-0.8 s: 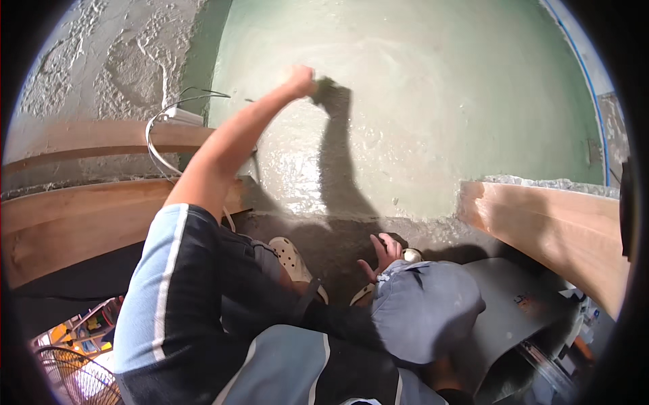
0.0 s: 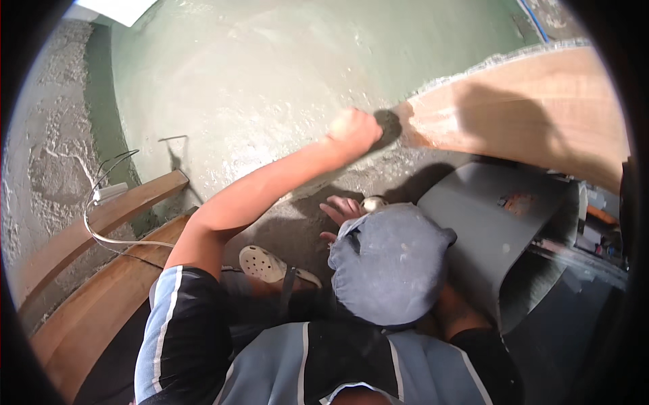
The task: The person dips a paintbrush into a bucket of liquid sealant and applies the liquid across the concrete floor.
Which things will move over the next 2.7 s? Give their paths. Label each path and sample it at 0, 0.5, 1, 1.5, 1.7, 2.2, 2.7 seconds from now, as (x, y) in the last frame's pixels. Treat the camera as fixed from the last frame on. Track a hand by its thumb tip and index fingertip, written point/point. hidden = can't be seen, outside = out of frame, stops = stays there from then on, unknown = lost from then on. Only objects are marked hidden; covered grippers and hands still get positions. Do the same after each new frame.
paintbrush with yellow handle: (379, 128) (383, 117) (218, 49) (372, 27) (280, 23) (197, 102) (197, 129)
left hand: (366, 138)/(358, 136) (370, 126)/(362, 120) (207, 49)/(208, 51) (359, 36)/(358, 36) (269, 33)/(266, 34) (200, 116)/(199, 118) (192, 131)/(178, 131)
right hand: (326, 236)/(325, 206) (337, 223)/(331, 202) (327, 236)/(328, 206) (330, 235)/(331, 206) (331, 234)/(331, 205) (332, 232)/(331, 203) (339, 215)/(343, 187)

